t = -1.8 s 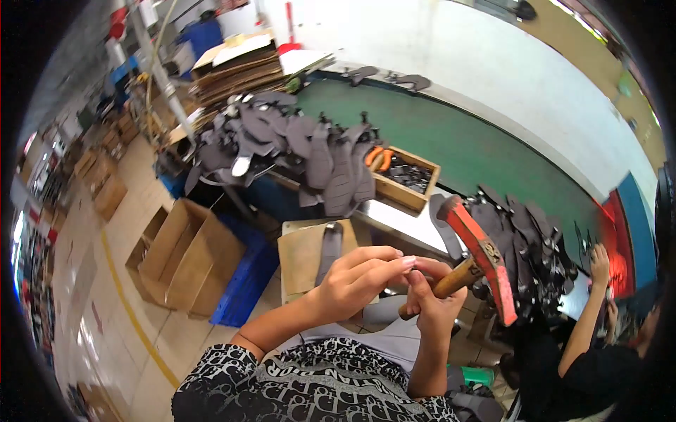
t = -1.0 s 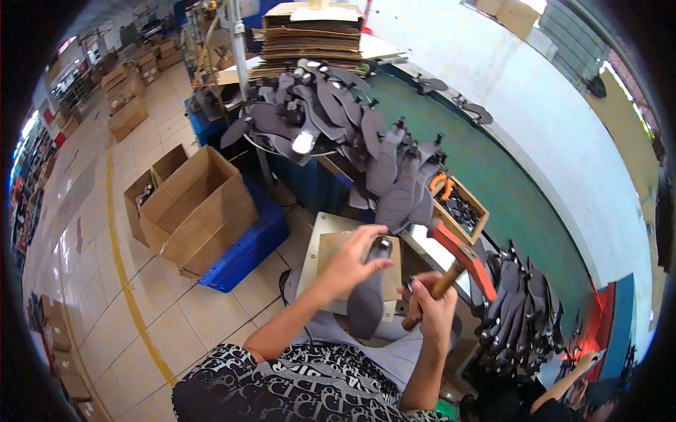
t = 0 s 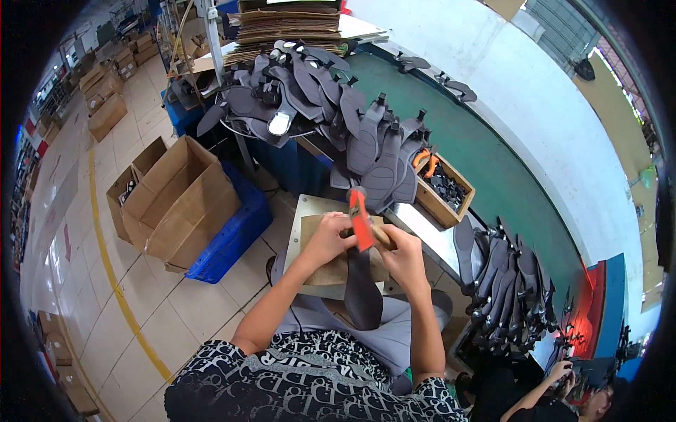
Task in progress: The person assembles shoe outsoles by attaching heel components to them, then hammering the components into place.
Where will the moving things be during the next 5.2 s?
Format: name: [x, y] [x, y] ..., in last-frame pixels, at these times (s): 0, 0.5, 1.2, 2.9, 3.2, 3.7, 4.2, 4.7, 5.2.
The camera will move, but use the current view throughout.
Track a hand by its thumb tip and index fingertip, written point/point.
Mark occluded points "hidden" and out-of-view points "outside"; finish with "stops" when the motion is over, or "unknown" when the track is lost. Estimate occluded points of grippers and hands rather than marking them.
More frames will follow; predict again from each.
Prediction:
red-headed hammer with wooden handle: [370, 227] [388, 243] [385, 253] [374, 271] [374, 271] [374, 271] [374, 271] [353, 260] [447, 325]
dark grey heeled outsole: [361, 279] [362, 277] [359, 279] [396, 336] [369, 282] hidden hidden hidden hidden
dark grey heeled outsole: hidden hidden hidden hidden hidden [544, 308] [410, 199] [289, 283] [335, 271]
left hand: [363, 240]/[361, 228] [361, 242]/[363, 228] [360, 255]/[356, 210] [393, 317]/[404, 302] [373, 268]/[372, 255] [308, 65]/[304, 46] [425, 264]/[425, 214] [325, 256]/[317, 208] [374, 209]/[382, 187]
right hand: [374, 243]/[376, 232] [386, 272]/[392, 252] [388, 281]/[392, 268] [426, 302]/[421, 288] [453, 278]/[470, 260] [542, 310]/[547, 317] [451, 287]/[460, 250] [351, 273]/[369, 268] [433, 312]/[433, 318]

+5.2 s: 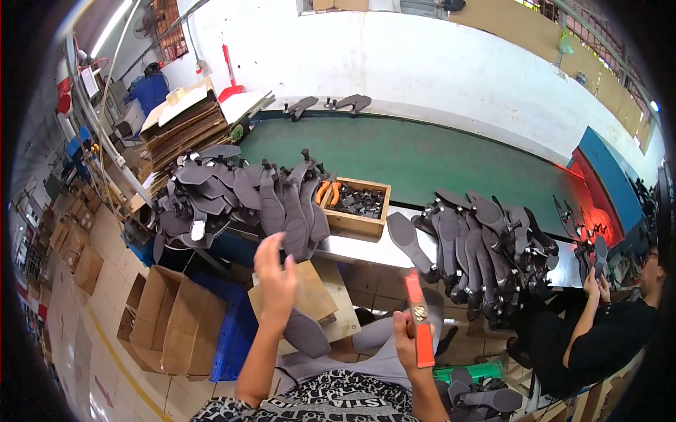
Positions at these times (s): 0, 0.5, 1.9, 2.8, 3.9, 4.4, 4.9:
red-headed hammer with wooden handle: [416, 322] [423, 316] [345, 281] [285, 272] [298, 281] [290, 285] [299, 297]
dark grey heeled outsole: [299, 322] [289, 306] [289, 306] [310, 322] [305, 323] [311, 322] [326, 381]
small black heel tip: hidden hidden [314, 310] [281, 284] [282, 281] [286, 277] [321, 343]
left hand: [291, 258]/[284, 238] [347, 191]/[345, 190] [308, 314]/[295, 278] [291, 290]/[284, 279] [295, 292]/[269, 263] [302, 297]/[265, 259] [321, 358]/[327, 352]
right hand: [392, 318]/[398, 323] [406, 322]/[414, 328] [319, 308]/[318, 302] [292, 282]/[288, 275] [301, 302]/[298, 294] [298, 307]/[296, 291] [313, 307]/[302, 288]

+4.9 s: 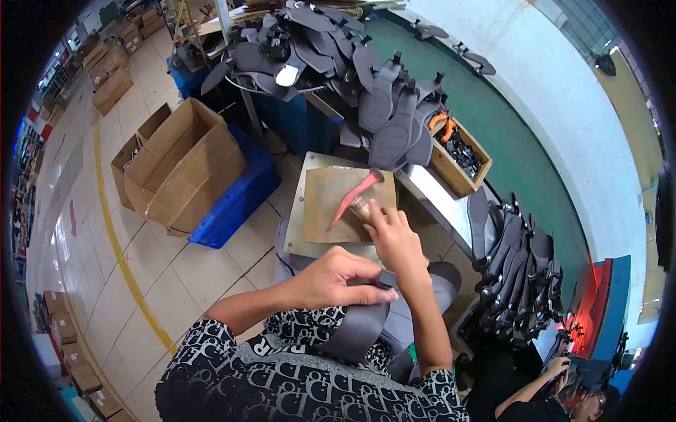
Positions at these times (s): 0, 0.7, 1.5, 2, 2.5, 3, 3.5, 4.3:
red-headed hammer with wooden handle: [362, 209] [366, 220] [366, 220] [366, 220] [366, 220] hidden hidden [428, 232]
dark grey heeled outsole: [361, 320] [357, 359] [366, 346] [370, 117] hidden hidden hidden hidden
left hand: [382, 296]/[384, 290] [366, 377]/[372, 372] [397, 352]/[405, 348] [387, 96]/[382, 96] [392, 117]/[403, 105] [433, 206]/[447, 197] [467, 186]/[480, 141] [364, 173]/[359, 150]
right hand: [373, 228]/[376, 203] [387, 374]/[393, 354] [419, 354]/[422, 338] [483, 286]/[486, 280] [545, 310]/[544, 312] [552, 236]/[549, 246] [503, 232]/[511, 209] [410, 253]/[420, 262]

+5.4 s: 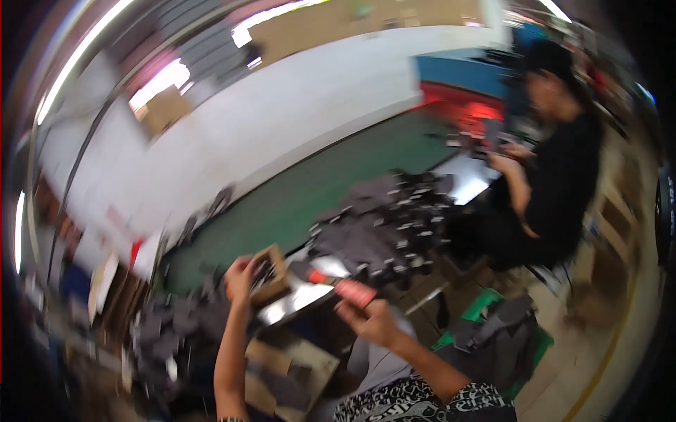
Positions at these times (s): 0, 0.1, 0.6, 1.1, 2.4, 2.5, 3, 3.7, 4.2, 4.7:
red-headed hammer with wooden handle: [346, 293] [347, 281] [257, 322] [254, 329] [238, 344] [239, 344] [243, 344] [235, 352] [244, 354] [238, 335]
left hand: [257, 261]/[257, 259] [260, 266]/[262, 262] [246, 358]/[246, 353] [255, 363]/[254, 355] [262, 363]/[254, 359] [263, 362]/[255, 359] [264, 362]/[255, 358] [257, 362]/[249, 359] [258, 364]/[253, 360] [273, 371]/[228, 364]
right hand: [343, 311]/[343, 302] [336, 303]/[335, 294] [254, 352]/[250, 347] [257, 361]/[265, 357] [254, 358]/[249, 355] [255, 357]/[249, 354] [258, 355]/[252, 352] [250, 359]/[246, 355] [263, 360]/[255, 352] [260, 351]/[254, 343]

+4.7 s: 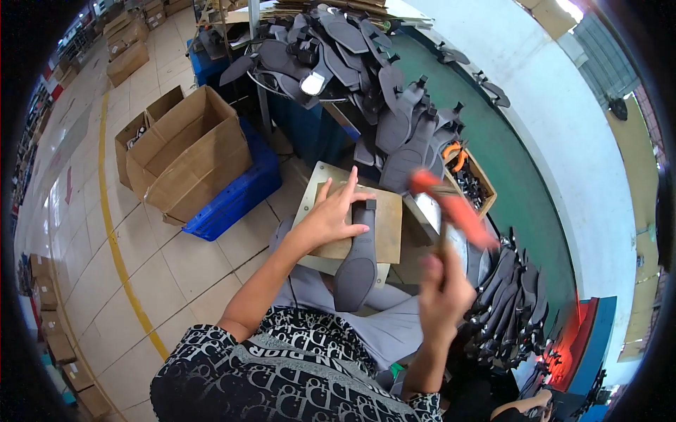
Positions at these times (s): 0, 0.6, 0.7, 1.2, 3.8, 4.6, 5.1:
red-headed hammer with wooden handle: [447, 222] [396, 224] [365, 233] [368, 245] [368, 245] [368, 245] [365, 238]
dark grey heeled outsole: [360, 256] [366, 331] [365, 349] [372, 367] hidden hidden hidden
dark grey heeled outsole: hidden hidden hidden hidden [538, 308] [376, 311] [336, 276]
small black heel tip: [371, 204] [388, 292] [389, 307] [399, 331] hidden hidden hidden
left hand: [365, 231]/[355, 168] [382, 304]/[379, 295] [387, 322]/[379, 320] [394, 342]/[384, 356] unknown
right hand: [434, 261]/[440, 247] [402, 254]/[410, 232] [382, 260]/[388, 236] [420, 334]/[384, 322] [538, 317]/[541, 322] [388, 323]/[374, 295] [376, 269]/[391, 261]

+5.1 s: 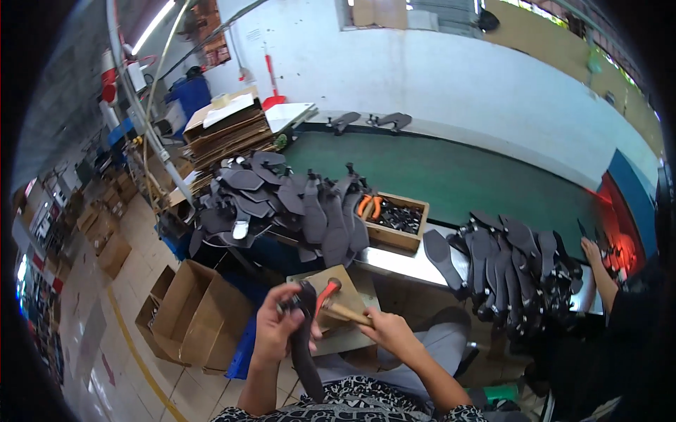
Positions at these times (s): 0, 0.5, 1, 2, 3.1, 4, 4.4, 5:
red-headed hammer with wooden handle: [340, 310] [480, 317] [484, 304] [385, 310] [345, 247] [328, 268] [327, 266] [382, 274]
dark grey heeled outsole: [303, 343] [327, 315] [327, 315] [327, 315] [342, 320] [350, 323] stops
small black heel tip: hidden hidden hidden [345, 333] [332, 270] [323, 284] [321, 285] [327, 284]
left hand: [305, 314]/[297, 279] [354, 241]/[364, 229] [386, 200]/[392, 201] [339, 337]/[331, 316] [334, 285]/[330, 272] [332, 293]/[325, 285] [330, 290]/[324, 279] [336, 303]/[310, 268]
right hand: [361, 328]/[368, 315] [458, 330]/[449, 338] [470, 307]/[464, 332] [347, 336]/[348, 322] [335, 274]/[338, 270] [328, 284]/[327, 277] [329, 286]/[329, 276] [361, 305]/[362, 283]

